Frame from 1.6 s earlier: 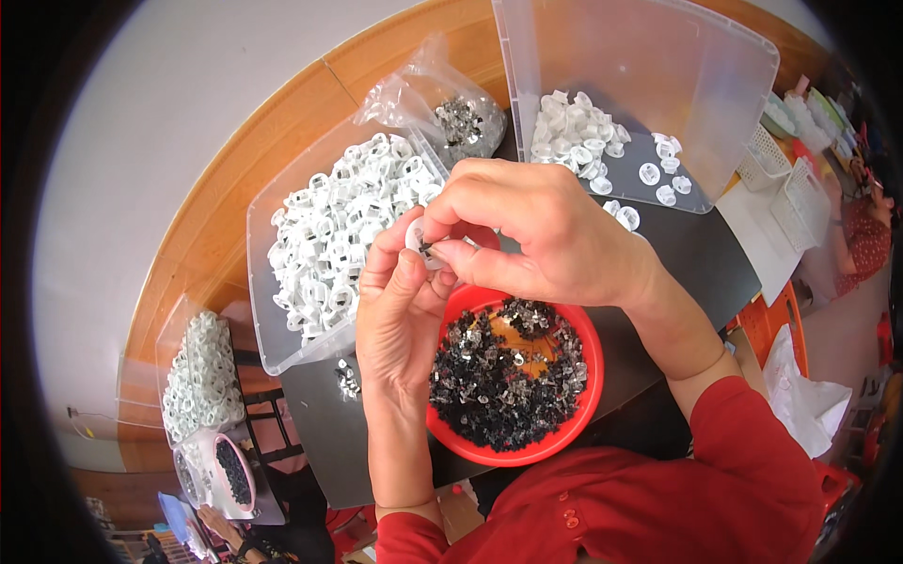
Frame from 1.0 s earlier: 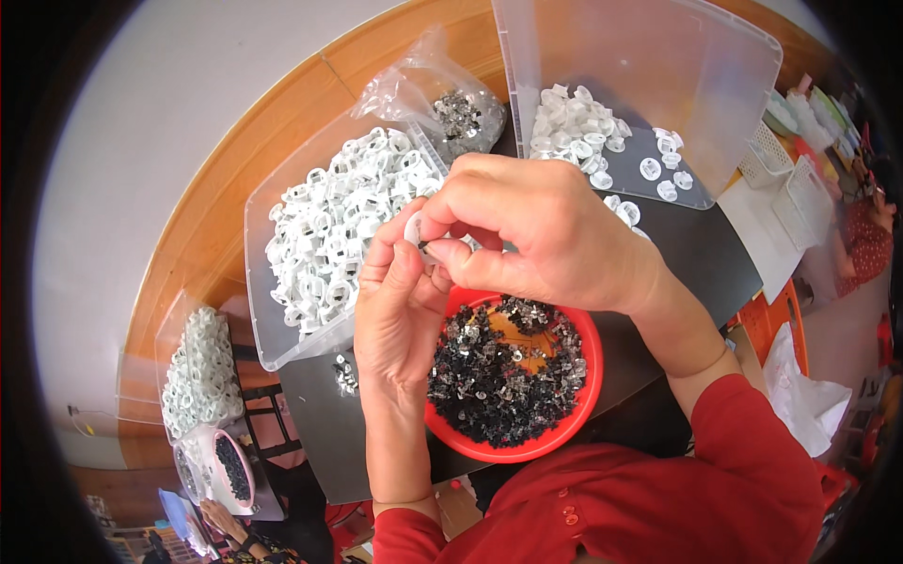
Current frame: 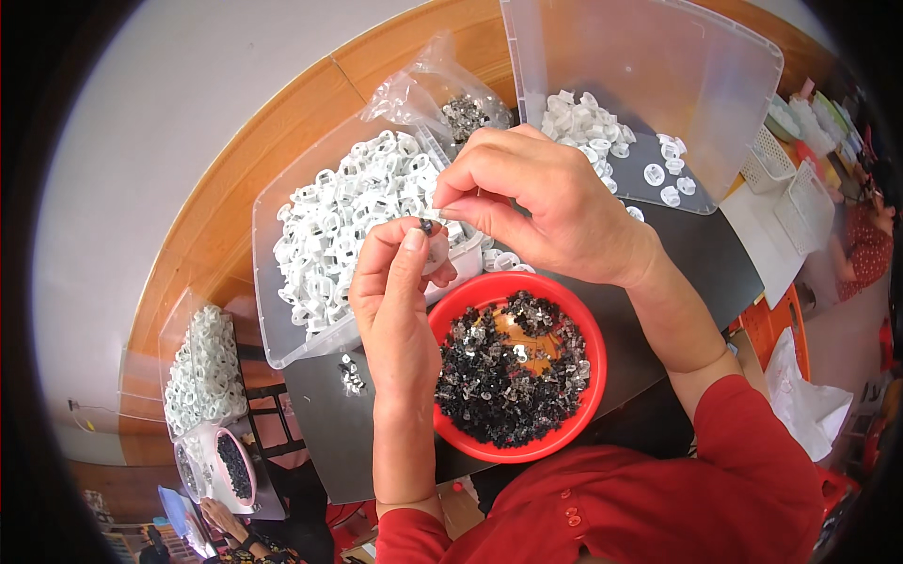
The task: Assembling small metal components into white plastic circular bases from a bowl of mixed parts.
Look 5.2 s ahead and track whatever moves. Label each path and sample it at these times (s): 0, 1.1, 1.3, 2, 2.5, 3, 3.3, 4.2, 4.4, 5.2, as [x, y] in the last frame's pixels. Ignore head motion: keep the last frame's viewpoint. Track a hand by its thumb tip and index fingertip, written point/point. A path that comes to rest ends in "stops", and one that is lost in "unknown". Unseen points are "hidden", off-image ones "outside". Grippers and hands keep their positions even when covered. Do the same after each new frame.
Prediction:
white round plastic base: [435, 248] [439, 256] [441, 257] [449, 259] [449, 261] [450, 262] [451, 260] [453, 254] [448, 255] [428, 259]
small dark metal clip: [426, 226] [429, 230] [431, 229] [445, 234] [447, 238] [450, 239] [450, 238] [455, 228] [450, 222] [466, 237]
left hand: [408, 235]/[424, 227] [413, 240]/[427, 211] [414, 239]/[430, 211] [425, 236]/[447, 232] [430, 239]/[448, 236] [430, 240]/[450, 235] [428, 238]/[450, 234] [439, 226]/[455, 227] [443, 231]/[453, 229] [456, 245]/[458, 244]
right hand: [457, 215]/[459, 205] [451, 233]/[449, 219] [452, 232]/[452, 219] [464, 227]/[463, 218] [465, 233]/[467, 222] [467, 233]/[471, 219] [468, 232]/[474, 221] [472, 223]/[477, 212] [474, 218]/[464, 207] [486, 232]/[474, 224]

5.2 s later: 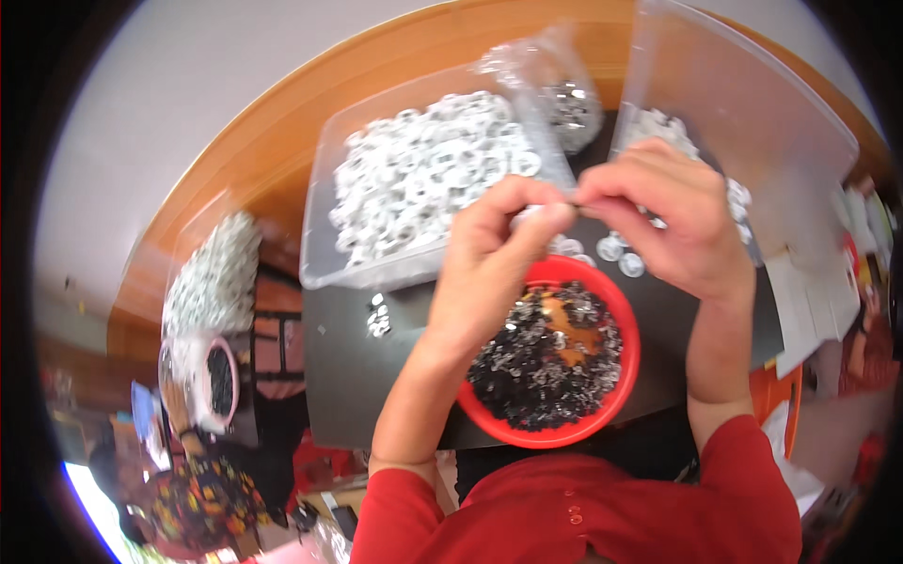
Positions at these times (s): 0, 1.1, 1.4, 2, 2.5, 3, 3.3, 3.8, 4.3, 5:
white round plastic base: [529, 217] [543, 198] [541, 197] [537, 197] [538, 192] [539, 192] [544, 191] hidden hidden hidden
small dark metal clip: [576, 207] [545, 194] [545, 201] [542, 198] [549, 194] [550, 196] [542, 190] hidden hidden hidden
white round plastic base: [632, 264] [632, 264] [632, 264] [632, 264] [632, 264] [632, 264] [632, 264] [632, 264] [635, 265] [635, 415]
left hand: [562, 212]/[561, 213] [516, 182]/[540, 164] [516, 184]/[542, 167] [518, 192]/[543, 166] [536, 197]/[540, 159] [535, 193]/[547, 160] [535, 188]/[540, 153] [441, 161]/[506, 139] [520, 272]/[558, 261] [603, 440]/[609, 396]
right hand: [595, 210]/[593, 197] [570, 204]/[575, 194] [566, 204]/[574, 197] [562, 206]/[566, 196] [567, 201]/[576, 194] [568, 202]/[575, 199] [571, 192]/[569, 180] [630, 128]/[623, 121] [630, 263]/[634, 247] [657, 411]/[622, 373]

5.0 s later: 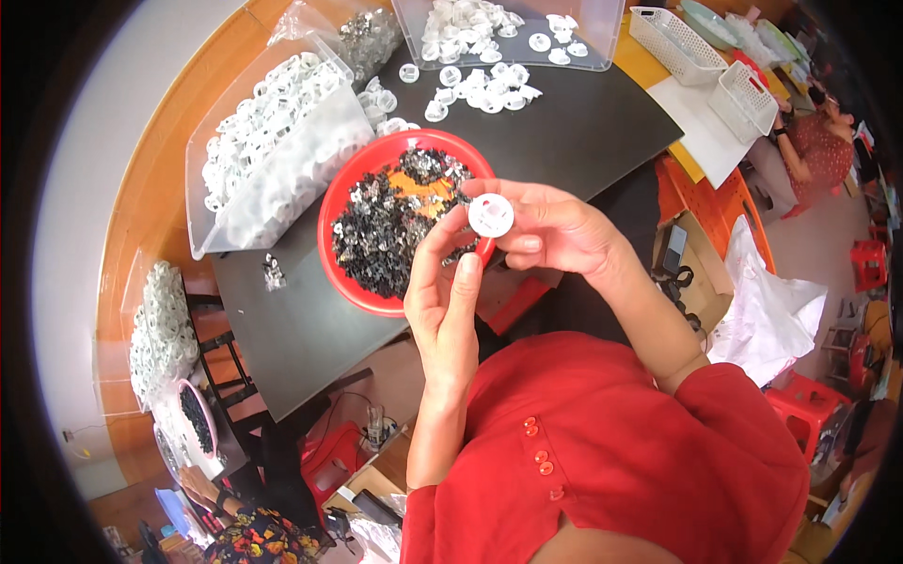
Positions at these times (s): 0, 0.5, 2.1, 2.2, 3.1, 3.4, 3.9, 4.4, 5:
white round plastic base: [490, 216] [486, 267] [412, 274] [410, 274] [347, 177] [346, 179] [352, 200] [354, 189] [356, 176]
small silver metal clip: hidden hidden hidden hidden [356, 143] [357, 150] [363, 164] [361, 165] [353, 163]
left hand: [471, 257]/[457, 214] [498, 290]/[470, 249] [395, 275]/[392, 250] [395, 274]/[392, 250] [360, 165]/[358, 158] [360, 162]/[356, 158] [359, 181]/[353, 175] [357, 180]/[351, 164] [369, 177]/[330, 146]
right hand: [518, 204]/[468, 192] [511, 265]/[458, 246] [449, 180]/[449, 177] [446, 182]/[447, 178] [364, 138]/[362, 144] [361, 135]/[355, 143] [374, 158]/[368, 156] [379, 162]/[378, 156] [365, 157]/[367, 152]

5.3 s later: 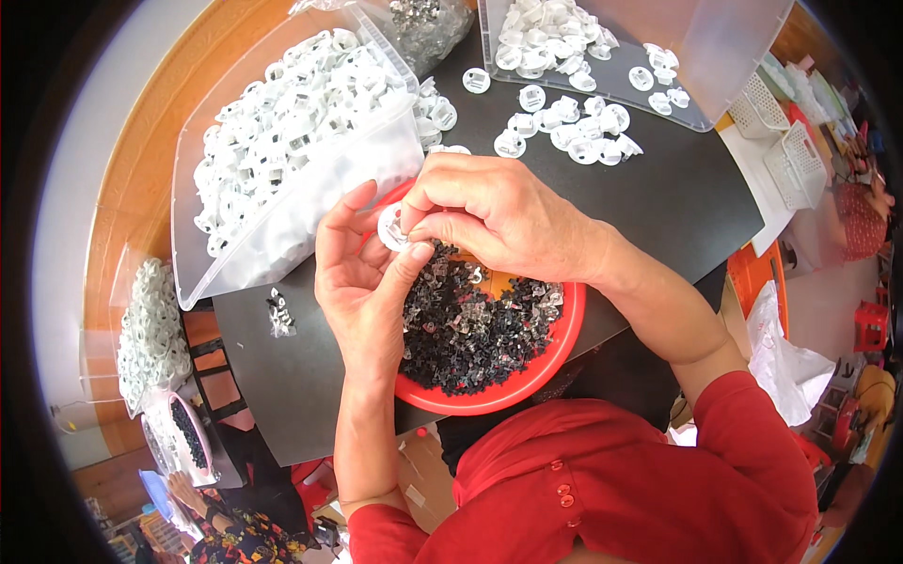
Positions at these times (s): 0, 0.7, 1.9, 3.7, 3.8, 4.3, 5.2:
white round plastic base: [398, 227] [401, 225] [349, 222] [381, 232] [391, 238] [401, 246] [382, 247]
small silver metal clip: hidden hidden hidden hidden [426, 221] [427, 231] [408, 223]
left hand: [427, 244]/[368, 187] [414, 234]/[391, 188] [337, 234]/[341, 180] [370, 225]/[388, 197] [384, 228]/[401, 207] [400, 232]/[413, 217] [405, 236]/[409, 228]
right hand: [425, 232]/[424, 222] [419, 209]/[418, 206] [453, 195]/[453, 186] [454, 224]/[458, 215] [446, 218]/[450, 209] [441, 221]/[446, 215] [432, 223]/[435, 212]

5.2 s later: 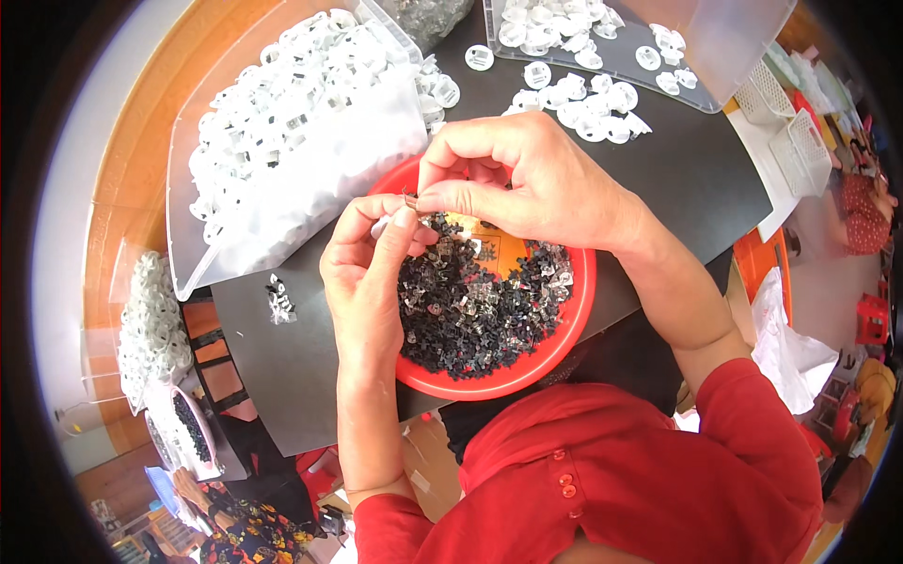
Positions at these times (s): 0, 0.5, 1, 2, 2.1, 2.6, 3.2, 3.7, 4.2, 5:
white round plastic base: [384, 227] [400, 211] [405, 203] [399, 199] [400, 199] [399, 202] stops
small silver metal clip: [411, 202] [415, 177] [409, 195] [402, 201] stops
left hand: [408, 215]/[412, 207] [386, 206]/[400, 179] [386, 206]/[393, 172] [360, 204]/[392, 168] [361, 204]/[392, 170] [373, 207]/[386, 175] [381, 212]/[391, 176] [369, 207]/[388, 170] [398, 216]/[388, 167] [397, 213]/[392, 168]
right hand: [436, 200]/[439, 189] [436, 186]/[448, 175] [429, 196]/[444, 181] [425, 203]/[436, 187] [425, 206]/[438, 188] [422, 212]/[435, 197] [432, 217]/[427, 203] [420, 212]/[422, 175] [417, 202]/[426, 191] [417, 199]/[421, 192]

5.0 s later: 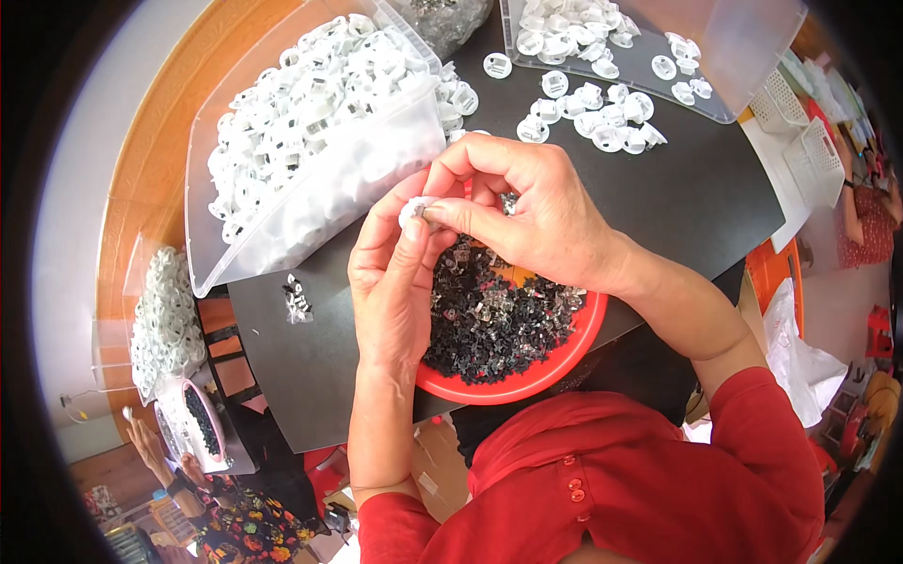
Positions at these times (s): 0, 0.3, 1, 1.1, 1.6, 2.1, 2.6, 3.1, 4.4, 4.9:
left hand: [416, 220]/[412, 176] [414, 221]/[415, 179] [425, 226]/[419, 194] [425, 224]/[420, 192] [430, 220]/[426, 189] [425, 218]/[421, 188] [413, 215]/[417, 193] [407, 214]/[418, 196] [405, 210]/[421, 192] [392, 207]/[408, 188]
right hand: [436, 207]/[440, 201] [439, 213]/[444, 204] [441, 210]/[436, 208] [442, 207]/[437, 205] [441, 206]/[437, 204] [441, 203]/[441, 195] [440, 223]/[440, 205] [444, 221]/[445, 208] [448, 223]/[455, 211] [439, 215]/[447, 205]

